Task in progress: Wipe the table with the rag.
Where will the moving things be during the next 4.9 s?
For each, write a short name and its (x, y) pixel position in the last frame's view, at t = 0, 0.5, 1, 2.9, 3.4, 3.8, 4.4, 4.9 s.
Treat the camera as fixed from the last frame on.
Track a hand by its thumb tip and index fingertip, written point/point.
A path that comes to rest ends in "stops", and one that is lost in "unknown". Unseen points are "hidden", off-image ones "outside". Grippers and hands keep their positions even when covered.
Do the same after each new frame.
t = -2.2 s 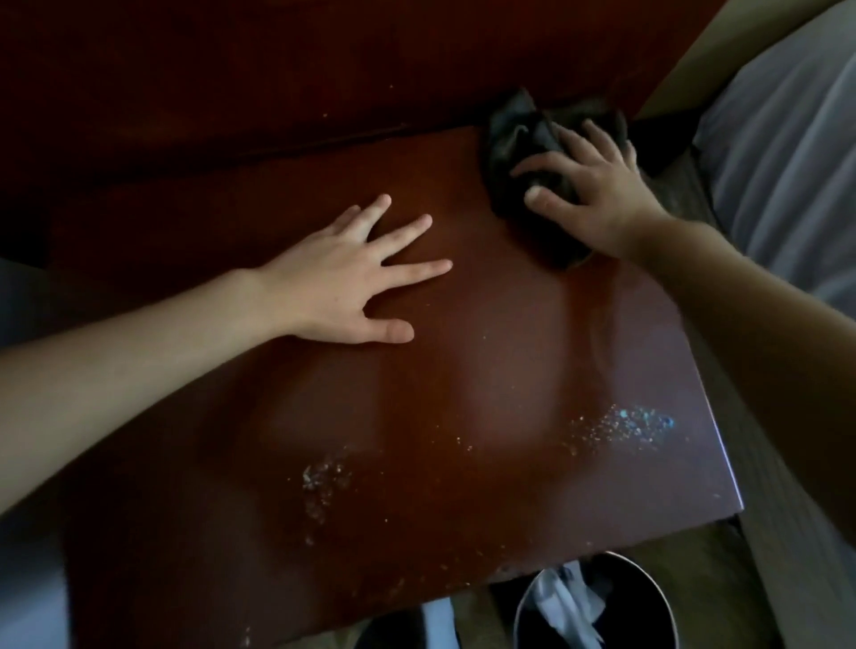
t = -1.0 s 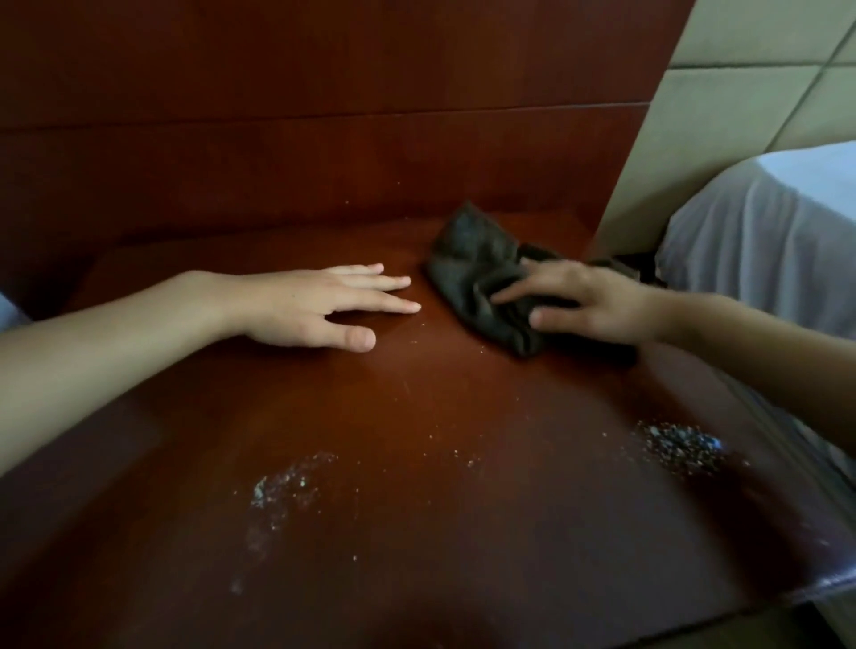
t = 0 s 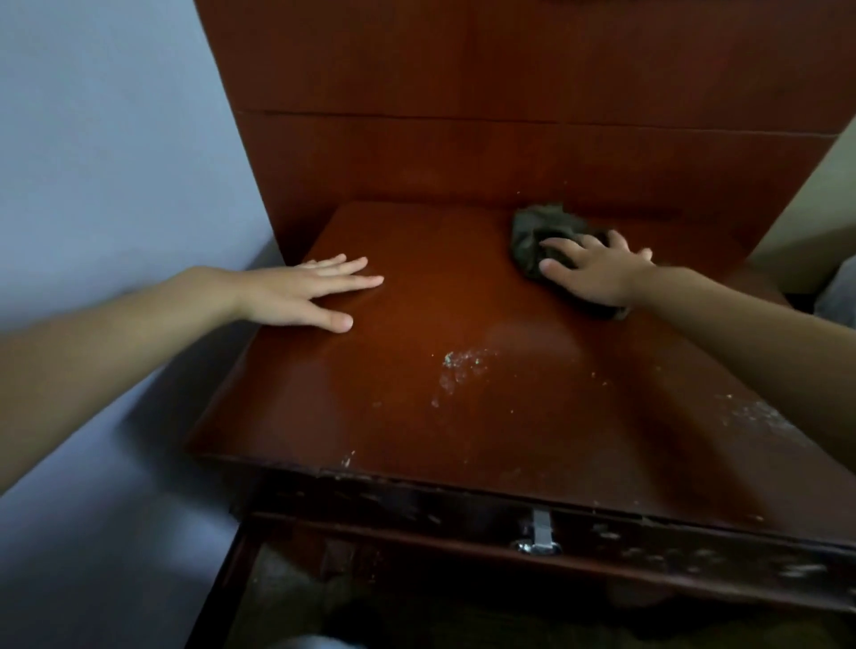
dark green rag: (559, 254) (492, 222) (445, 222) (602, 293) (673, 291) (785, 436) (710, 277) (785, 378)
left hand: (361, 330)/(388, 277) (341, 327)/(388, 277) (348, 313)/(386, 261) unknown
right hand: (537, 265)/(538, 243) (467, 235)/(466, 193) (462, 246)/(437, 233) (620, 325)/(587, 318) (681, 304)/(667, 281) (841, 500)/(780, 448) (719, 286)/(701, 275) (814, 407)/(784, 387)

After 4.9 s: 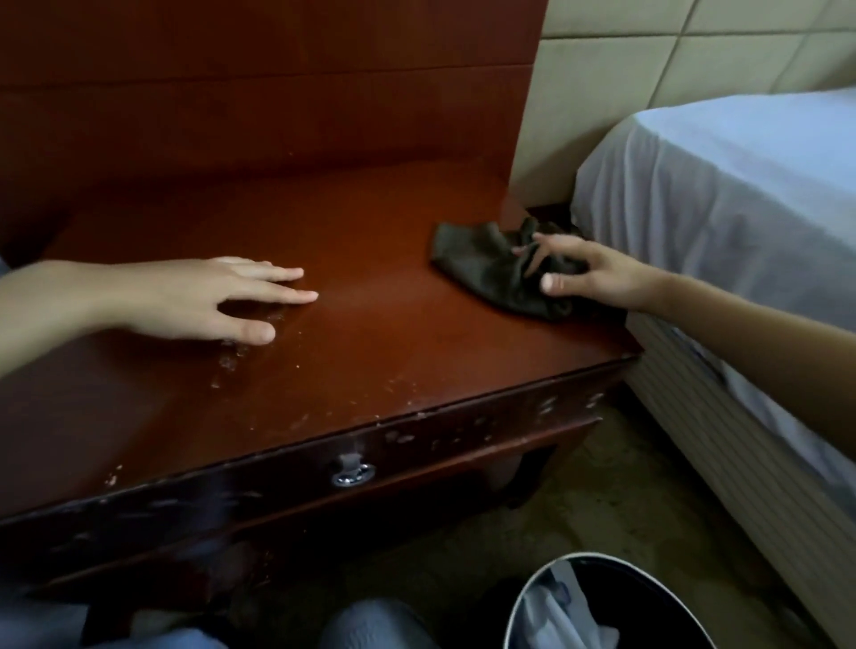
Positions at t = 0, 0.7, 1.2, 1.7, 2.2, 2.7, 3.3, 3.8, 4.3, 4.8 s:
dark green rag: (508, 268) (519, 307) (372, 345) (149, 455) (151, 429) (8, 236) (290, 360) (92, 265) (115, 239) (235, 276)
left hand: (261, 340)/(317, 299) (257, 366)/(288, 311) (129, 399)/(183, 314) (101, 348)/(156, 319) (220, 442)/(256, 370) (13, 171)/(17, 136) (314, 389)/(348, 342) (119, 260)/(122, 229) (141, 251)/(164, 209) (227, 308)/(290, 271)
right hand: (524, 284)/(514, 275) (545, 327)/(534, 310) (404, 352)/(369, 294) (186, 501)/(96, 457) (404, 308)/(374, 279) (405, 308)/(374, 279) (415, 307)/(382, 281) (409, 315)/(378, 287) (362, 281)/(324, 248) (379, 250)/(349, 227)

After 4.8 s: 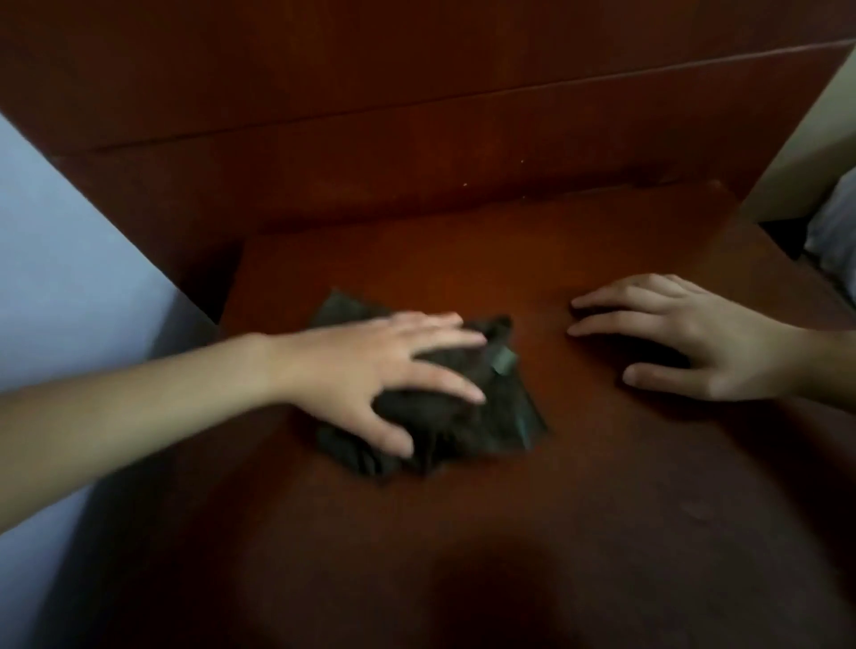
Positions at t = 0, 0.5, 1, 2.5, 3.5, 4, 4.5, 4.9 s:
dark green rag: (425, 391) (484, 268) (376, 580) outside outside outside outside outside
left hand: (421, 443)/(488, 383) (508, 290)/(527, 241) outside/(460, 557) outside outside outside outside/(492, 633) outside
right hand: (613, 368)/(562, 320) (662, 353)/(623, 282) (628, 473)/(560, 411) outside/(508, 630) outside outside outside outside

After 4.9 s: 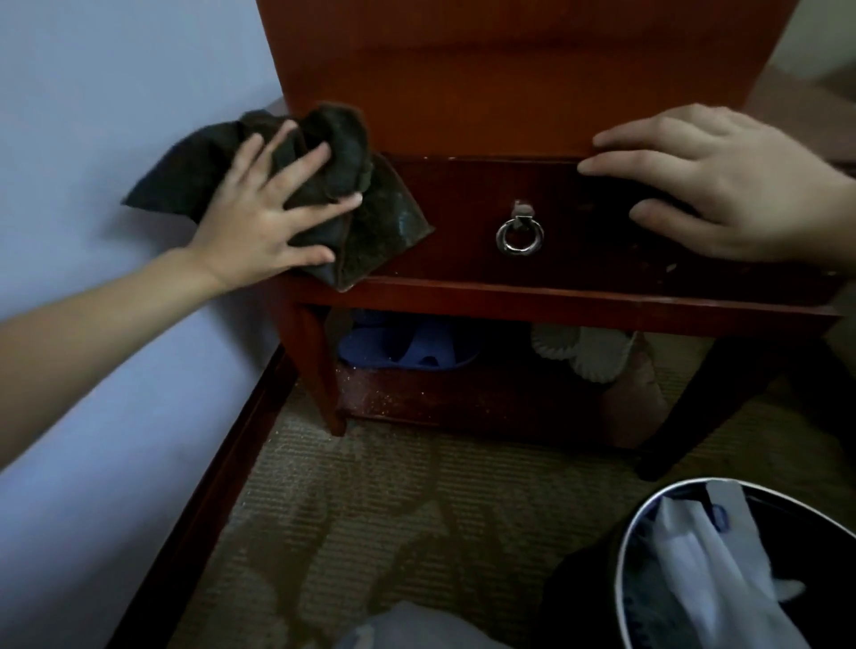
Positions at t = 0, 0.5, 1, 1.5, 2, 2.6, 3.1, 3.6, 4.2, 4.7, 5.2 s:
dark green rag: (297, 194) (475, 207) (605, 150) outside outside (838, 269) (821, 249) outside (819, 250) (623, 262) (612, 231)
left hand: (345, 236)/(365, 177) (498, 243)/(507, 191) (588, 163)/(629, 78) outside (661, 188)/(657, 142) (559, 235)/(591, 148) (558, 232)/(602, 145) (478, 232)/(509, 133) (458, 236)/(507, 142) (447, 254)/(492, 142) (391, 244)/(413, 130)
right hand: (625, 200)/(581, 150) (716, 175)/(678, 128) (747, 185)/(715, 109) outside outside (811, 290)/(826, 224) (776, 279)/(788, 196) (795, 235)/(828, 170) (727, 270)/(743, 191) (544, 263)/(543, 190) (524, 239)/(514, 157)

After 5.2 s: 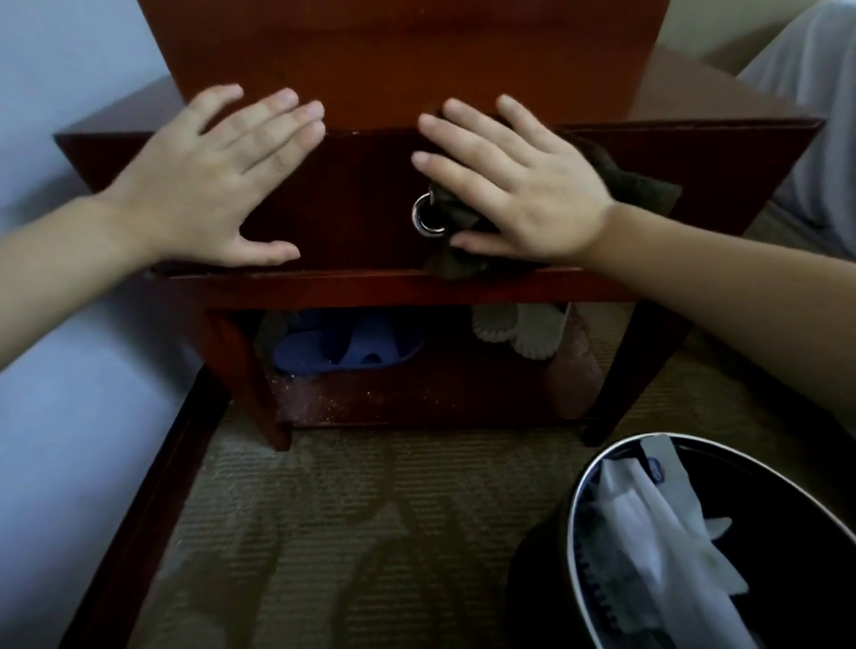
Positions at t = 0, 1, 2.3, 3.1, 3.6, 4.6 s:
dark green rag: (528, 203) (806, 96) (700, 67) (810, 94) (780, 172) (728, 109)
left hand: (306, 235)/(312, 106) (651, 52)/outside (788, 49)/(672, 36) (790, 97)/(704, 68) (800, 90)/(697, 76) (729, 67)/(644, 62)
right hand: (445, 218)/(423, 131) outside (712, 41)/outside (830, 70)/(777, 87) (784, 167)/(755, 163) (737, 113)/(700, 94)

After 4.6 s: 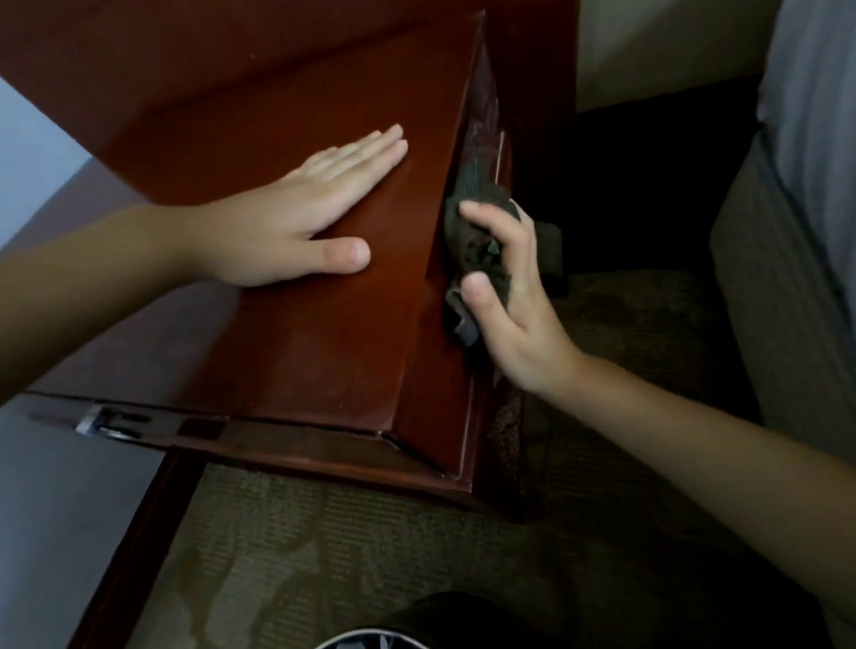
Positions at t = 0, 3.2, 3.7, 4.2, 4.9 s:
dark green rag: (484, 248) hidden hidden (506, 145) (420, 272)

